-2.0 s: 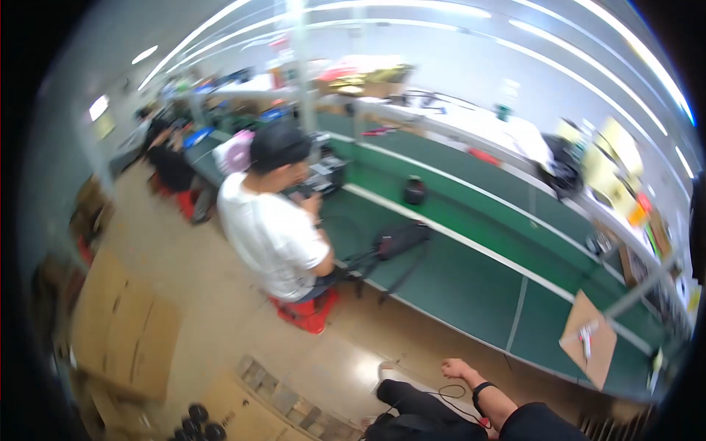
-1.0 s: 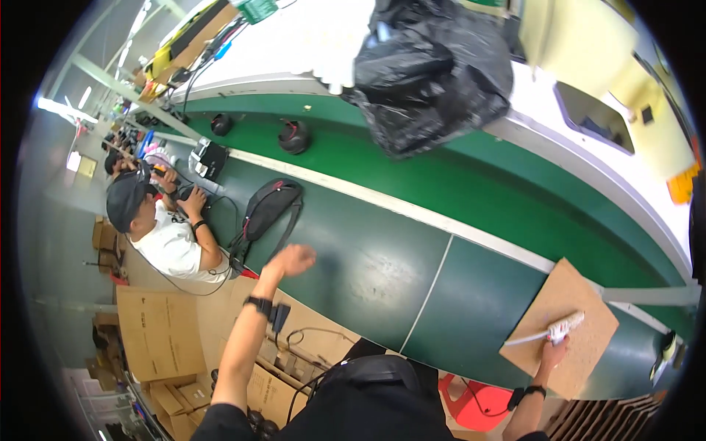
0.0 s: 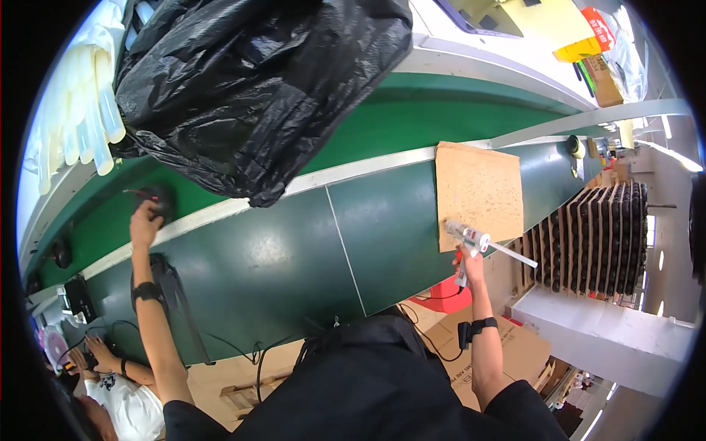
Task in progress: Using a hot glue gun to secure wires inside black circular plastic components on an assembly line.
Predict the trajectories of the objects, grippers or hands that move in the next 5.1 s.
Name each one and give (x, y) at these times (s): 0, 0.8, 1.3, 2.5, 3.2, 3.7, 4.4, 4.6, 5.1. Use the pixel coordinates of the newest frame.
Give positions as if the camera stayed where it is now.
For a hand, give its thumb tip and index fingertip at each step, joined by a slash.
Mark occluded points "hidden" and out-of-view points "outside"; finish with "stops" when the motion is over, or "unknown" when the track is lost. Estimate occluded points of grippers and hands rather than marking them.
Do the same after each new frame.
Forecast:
white hot glue gun: (468, 240) (455, 237) (433, 261) (431, 295) (422, 295) (424, 295) (427, 292) (442, 290) (420, 301)
black round plastic housing with red wires: (154, 205) (380, 267) (369, 271) (385, 292) (383, 283) (384, 283) (383, 280) (379, 278) (370, 282)
left hand: (160, 222)/(155, 210) (394, 303)/(396, 288) (371, 289)/(361, 267) (401, 266)/(398, 263) (399, 254)/(399, 253) (384, 276)/(384, 274) (377, 268)/(380, 261) (372, 281)/(371, 272) (376, 306)/(373, 305)
right hand: (460, 247)/(457, 251) (455, 264)/(449, 254) (462, 289)/(452, 281) (450, 318)/(446, 308) (445, 314)/(443, 304) (446, 311)/(445, 303) (450, 310)/(450, 303) (461, 312)/(465, 310) (444, 310)/(443, 302)

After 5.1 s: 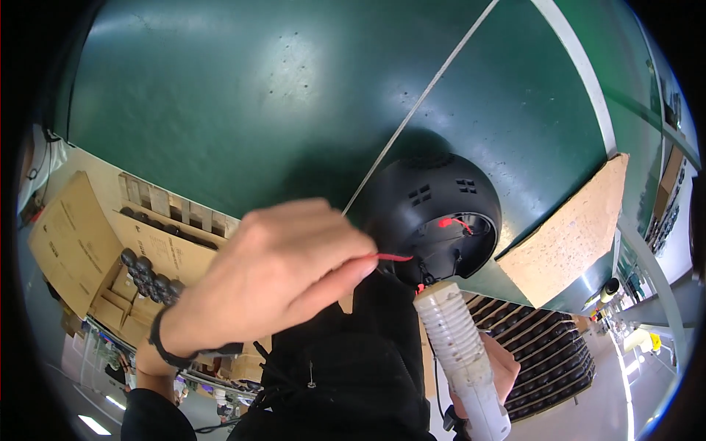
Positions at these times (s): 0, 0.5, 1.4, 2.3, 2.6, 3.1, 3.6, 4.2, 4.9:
white hot glue gun: (463, 358) (460, 356) (454, 352) (464, 345) (533, 318) (558, 259) (552, 329) (553, 356) (586, 314)
black round plastic housing with red wires: (434, 219) (438, 215) (434, 219) (431, 218) (552, 158) stops
left hand: (371, 272)/(364, 264) (415, 236)/(407, 229) (336, 295)/(354, 288) (346, 274)/(348, 207) (396, 266)/(386, 170) (342, 129)/(357, 93) unknown

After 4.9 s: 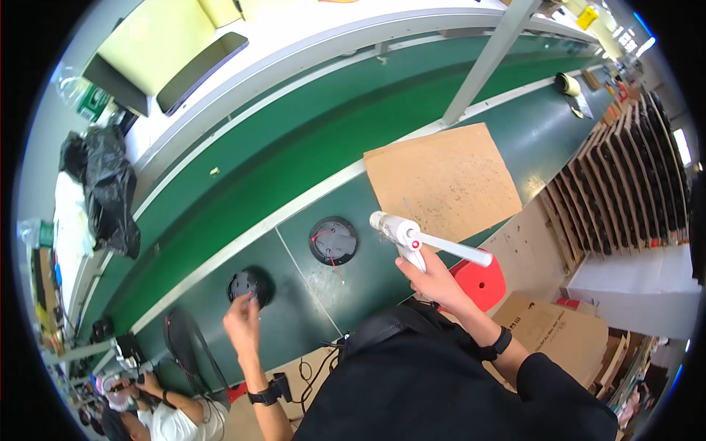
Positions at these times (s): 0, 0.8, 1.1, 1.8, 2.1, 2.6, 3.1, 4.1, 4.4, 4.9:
white hot glue gun: (400, 234) (391, 235) (392, 225) (383, 276) (385, 301) (386, 302) (385, 303) (320, 301) (327, 300) (336, 302)
black round plastic housing with red wires: (250, 288) (247, 291) (247, 291) (260, 286) (276, 304) (276, 302) (267, 300) (277, 297) (278, 298) (267, 300)
left hand: (255, 302)/(250, 297) (279, 333)/(290, 328) (246, 374)/(248, 375) (261, 304)/(249, 291) (288, 336)/(283, 325) (269, 317)/(265, 316) (249, 309)/(251, 305) (252, 282)/(254, 279) (253, 283)/(255, 281) (243, 288)/(245, 287)
right hand: (399, 263)/(399, 253) (396, 264)/(394, 252) (397, 251)/(396, 248) (389, 313)/(388, 293) (390, 336)/(387, 319) (385, 330)/(390, 318) (407, 334)/(388, 310) (322, 320)/(324, 308) (331, 320)/(328, 301) (339, 319)/(336, 301)

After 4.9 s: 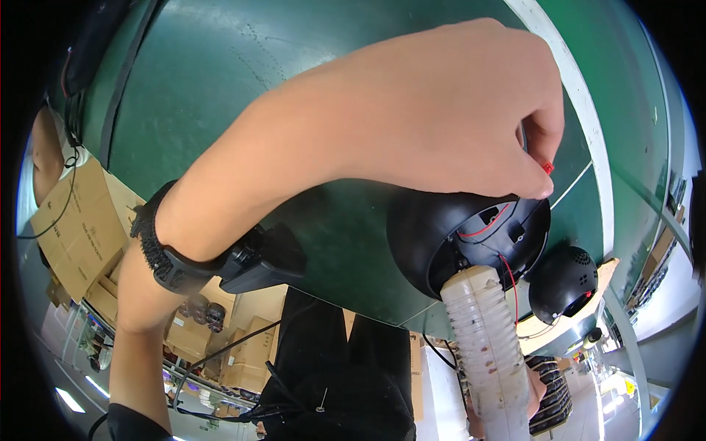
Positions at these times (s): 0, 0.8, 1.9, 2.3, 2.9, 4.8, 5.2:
white hot glue gun: (488, 351) (464, 356) (464, 371) (453, 369) (452, 375) (567, 354) (577, 334)
black round plastic housing with red wires: (468, 232) (457, 235) (517, 314) (498, 315) (559, 362) (439, 370) (374, 401)
left hand: (543, 186)/(522, 164) (357, 336)/(366, 316) (535, 277)/(545, 240) (543, 316)/(530, 291) (529, 306)/(537, 290) (392, 302)/(412, 222) (349, 323)/(293, 276)
right hand: (462, 371)/(489, 350) (455, 390)/(485, 362) (453, 382)/(472, 374) (447, 378)/(468, 367) (451, 387)/(470, 369) (548, 326)/(557, 322) (542, 300)/(568, 296)

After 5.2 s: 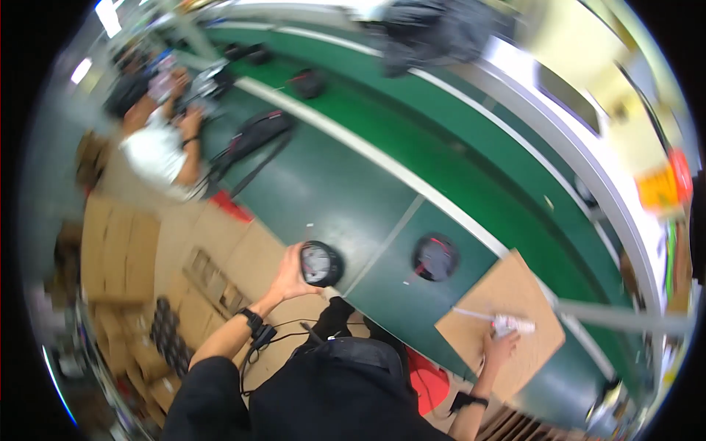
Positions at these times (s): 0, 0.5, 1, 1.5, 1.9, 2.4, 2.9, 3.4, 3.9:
white hot glue gun: (510, 326) hidden hidden hidden hidden hidden hidden hidden (496, 351)
black round plastic housing with red wires: (435, 257) (433, 261) (276, 294) (191, 305) (180, 320) (176, 319) (174, 334) (174, 334) hidden
black round plastic housing with red wires: (320, 263) (223, 360) (200, 386) (195, 362) (180, 341) (176, 344) (176, 344) (176, 344) hidden
left hand: (321, 288)/(305, 242) (277, 359)/(239, 339) (244, 377)/(222, 382) (234, 353)/(224, 362) (206, 335)/(200, 350) (244, 336)/(236, 345) (245, 337)/(247, 340) (229, 315)/(233, 312) (245, 311)/(248, 312)
right hand: (486, 335)/(512, 327) (440, 258)/(466, 230) (382, 275)/(405, 237) (222, 296)/(208, 274) (202, 311)/(187, 310) (197, 310)/(186, 299) (206, 314)/(207, 313) (222, 255)/(229, 256) (360, 351)/(360, 349)

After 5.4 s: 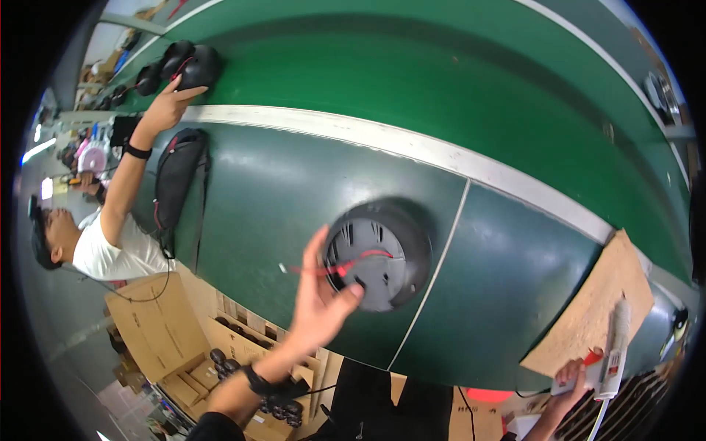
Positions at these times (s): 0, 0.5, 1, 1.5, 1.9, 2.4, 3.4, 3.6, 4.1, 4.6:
white hot glue gun: (610, 355) (525, 382) (521, 402) (464, 424) (430, 416) (434, 417) (459, 434) (444, 433) stops
black round plastic housing with red wires: (376, 256) (440, 321) (436, 321) (416, 338) stops
left hand: (363, 286)/(324, 224) (353, 349)/(356, 332) (413, 338)/(415, 327) (408, 338)/(409, 329) (436, 331)/(437, 326) (392, 345)/(403, 340) (377, 374)/(372, 376) (405, 352)/(397, 356) (408, 350)/(398, 355) (350, 387)/(344, 383)
right hand: (583, 368)/(587, 356) (486, 419)/(497, 397) outside/(486, 429) (450, 430)/(458, 419) (434, 426)/(441, 414) (432, 431)/(445, 420) outside/(460, 433) outside/(451, 434) outside/(452, 434) outside/(455, 439)

